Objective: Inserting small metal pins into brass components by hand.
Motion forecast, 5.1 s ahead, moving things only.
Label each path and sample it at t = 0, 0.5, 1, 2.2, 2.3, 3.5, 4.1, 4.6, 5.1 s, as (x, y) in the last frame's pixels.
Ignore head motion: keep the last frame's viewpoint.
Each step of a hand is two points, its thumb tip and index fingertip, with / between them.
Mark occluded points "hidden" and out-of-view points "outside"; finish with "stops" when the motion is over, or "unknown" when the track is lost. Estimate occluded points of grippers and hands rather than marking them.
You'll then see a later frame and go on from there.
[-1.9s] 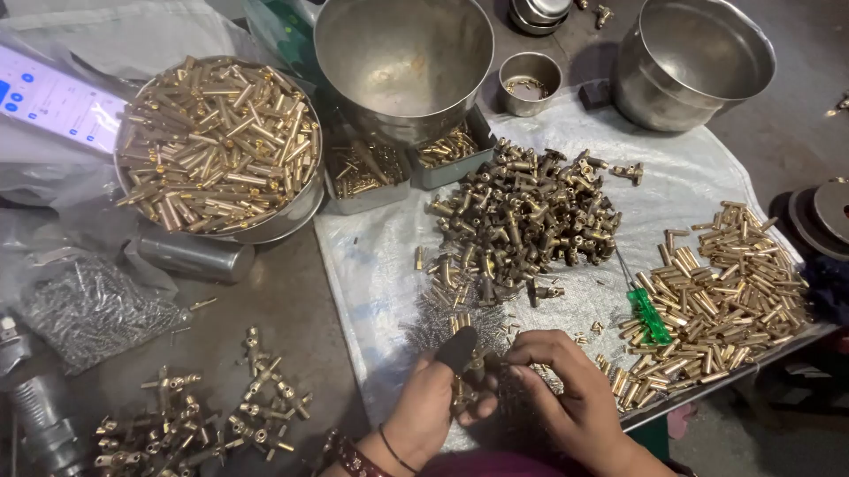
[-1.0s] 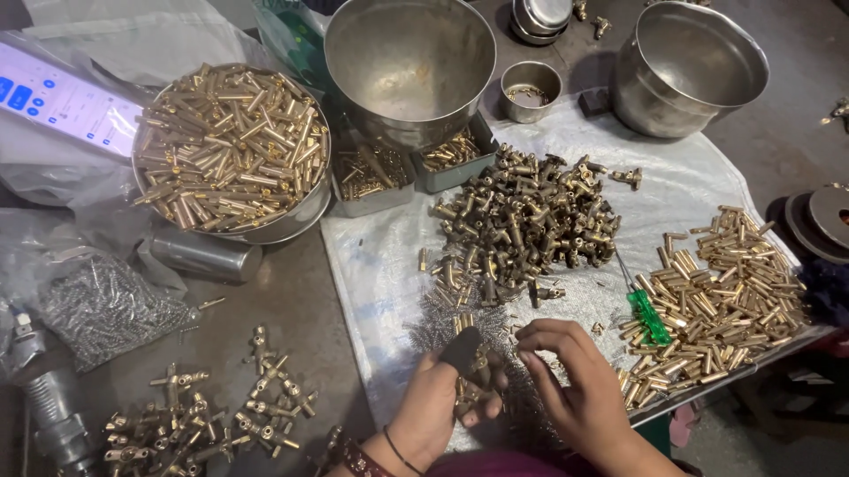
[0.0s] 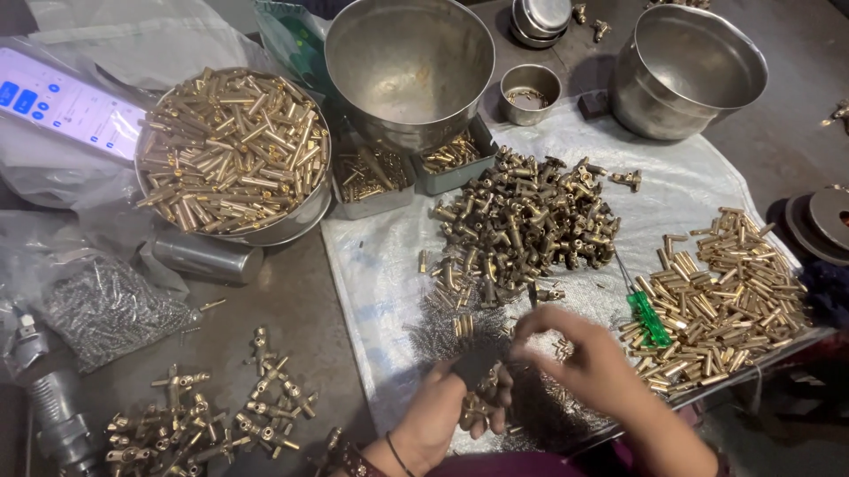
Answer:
brass T-shaped fitting: (543, 294) (547, 286) (546, 285) hidden hidden hidden hidden (479, 358) (487, 366)
left hand: (485, 358)/(504, 383) (501, 373)/(506, 391) (499, 380)/(503, 403) (499, 375)/(510, 376) (502, 375)/(510, 378) (500, 382)/(508, 386) (481, 362)/(495, 382) (481, 378)/(500, 368) (492, 389)/(505, 381)
right hand: (519, 359)/(519, 345) (541, 299)/(546, 284) (547, 318)/(547, 295) (515, 359)/(507, 336) (514, 355)/(508, 336) (508, 351)/(506, 335) (500, 384)/(499, 364) (509, 379)/(494, 352) (514, 368)/(511, 351)

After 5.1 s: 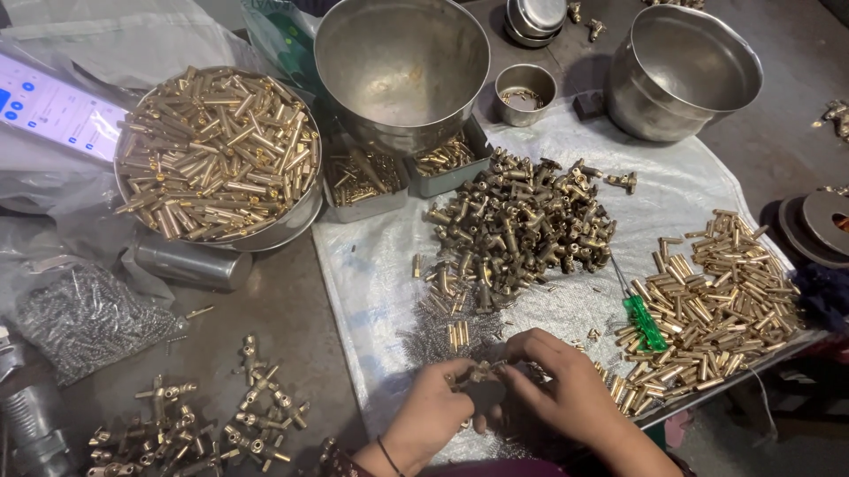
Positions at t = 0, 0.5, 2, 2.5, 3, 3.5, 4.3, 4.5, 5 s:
green-handled screwdriver: (642, 319) (642, 319) (642, 319) (642, 319) (642, 319) (635, 311) (654, 315) (663, 305) (672, 307)
brass T-shaped fitting: (483, 372) (482, 368) (479, 371) (476, 381) (465, 363) (468, 369) (469, 384) stops
left hand: (488, 395)/(501, 386) (480, 386)/(497, 379) (480, 402)/(496, 382) (472, 410)/(484, 370) (483, 386)/(487, 364) (495, 382)/(498, 372) (497, 398)/(500, 388) (488, 400)/(497, 382) (490, 401)/(498, 386)
right hand: (510, 373)/(507, 356) (509, 376)/(508, 360) (513, 370)/(510, 354) (505, 378)/(499, 359) (537, 356)/(527, 321) (621, 335)/(616, 316) (646, 325)/(663, 311) (651, 315)/(661, 293) (627, 350)/(636, 329)

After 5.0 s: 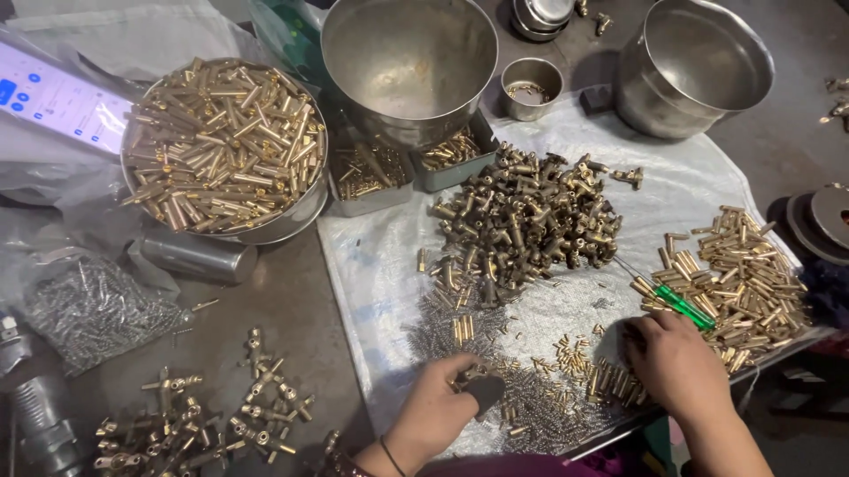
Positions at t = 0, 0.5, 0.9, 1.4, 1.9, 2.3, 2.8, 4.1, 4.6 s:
right hand: (630, 346)/(639, 326) (563, 357)/(557, 327) (522, 372)/(515, 352) (524, 373)/(514, 357) (519, 384)/(507, 366) (517, 384)/(508, 368) (516, 385)/(511, 373) (508, 387)/(499, 375) (507, 392)/(501, 376)

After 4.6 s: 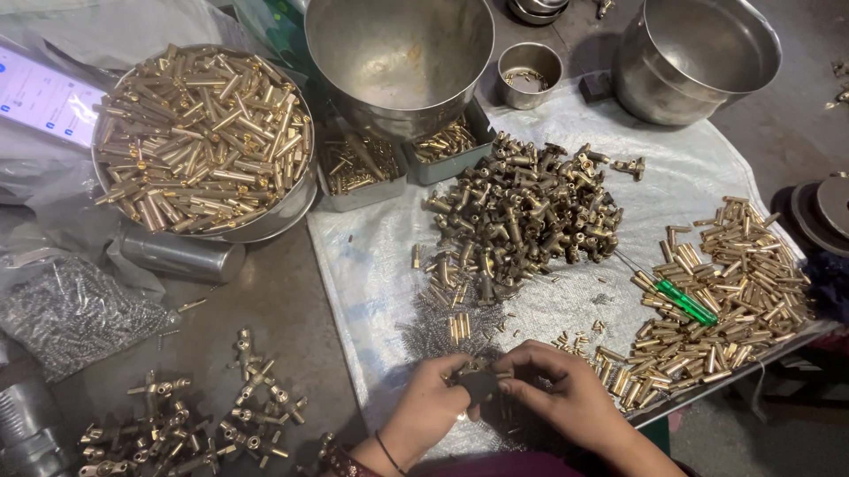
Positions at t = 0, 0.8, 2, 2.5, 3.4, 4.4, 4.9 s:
handful of brass fittings: hidden (478, 398) (465, 401) (462, 400) (460, 397) (454, 390) (455, 390)
left hand: (481, 388)/(490, 387) (481, 419)/(496, 404) (478, 369)/(491, 382) (473, 362)/(486, 385) (471, 363)/(485, 384) (458, 351)/(475, 376) (457, 354)/(476, 378)
right hand: (505, 389)/(499, 373) (512, 389)/(500, 369) (555, 374)/(557, 356) (566, 373)/(571, 349) (566, 366)/(573, 344) (550, 358)/(563, 348) (554, 357)/(550, 335)

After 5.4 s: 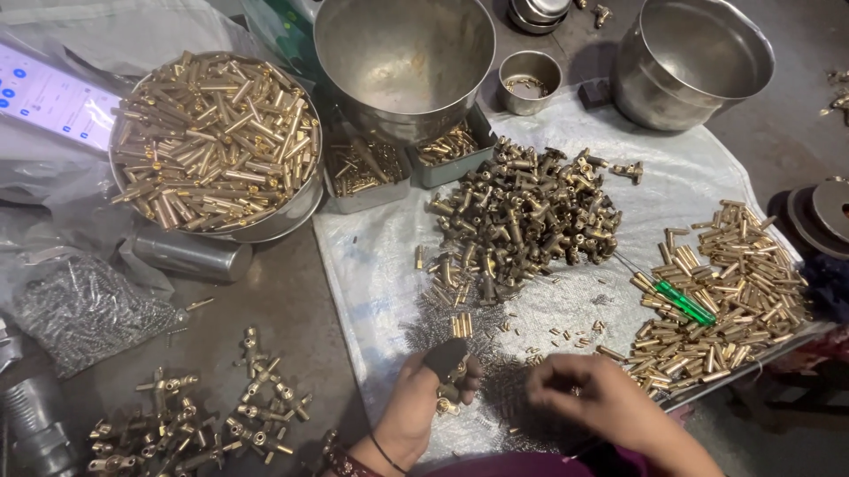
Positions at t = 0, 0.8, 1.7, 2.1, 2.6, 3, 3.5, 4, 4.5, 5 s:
right hand: (537, 402)/(534, 395) (546, 466)/(540, 453) (537, 412)/(528, 396) (533, 407)/(526, 396) (532, 407)/(521, 390) (531, 406)/(525, 391) (531, 406)/(530, 395) (533, 394)/(532, 383) (533, 396)/(525, 380) (536, 395)/(520, 377)

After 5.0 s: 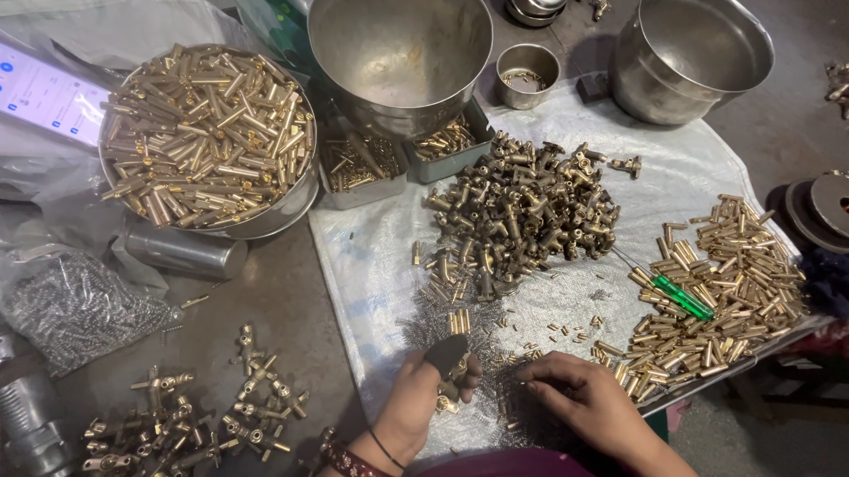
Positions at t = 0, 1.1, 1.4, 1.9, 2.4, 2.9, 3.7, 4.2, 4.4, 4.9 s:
left hand: (455, 346)/(475, 374) (457, 346)/(476, 372) (456, 345)/(475, 375) (455, 346)/(475, 373) (456, 345)/(476, 374) (465, 352)/(477, 377) (459, 350)/(478, 372) (460, 350)/(480, 379) (458, 347)/(479, 377) (444, 348)/(466, 356)
right hand: (534, 391)/(518, 373) (532, 391)/(523, 374) (532, 391)/(522, 375) (530, 391)/(522, 375) (530, 391)/(523, 375) (532, 386)/(524, 371) (544, 371)/(534, 360) (544, 383)/(544, 381) (528, 381)/(521, 369) (478, 383)/(476, 362)

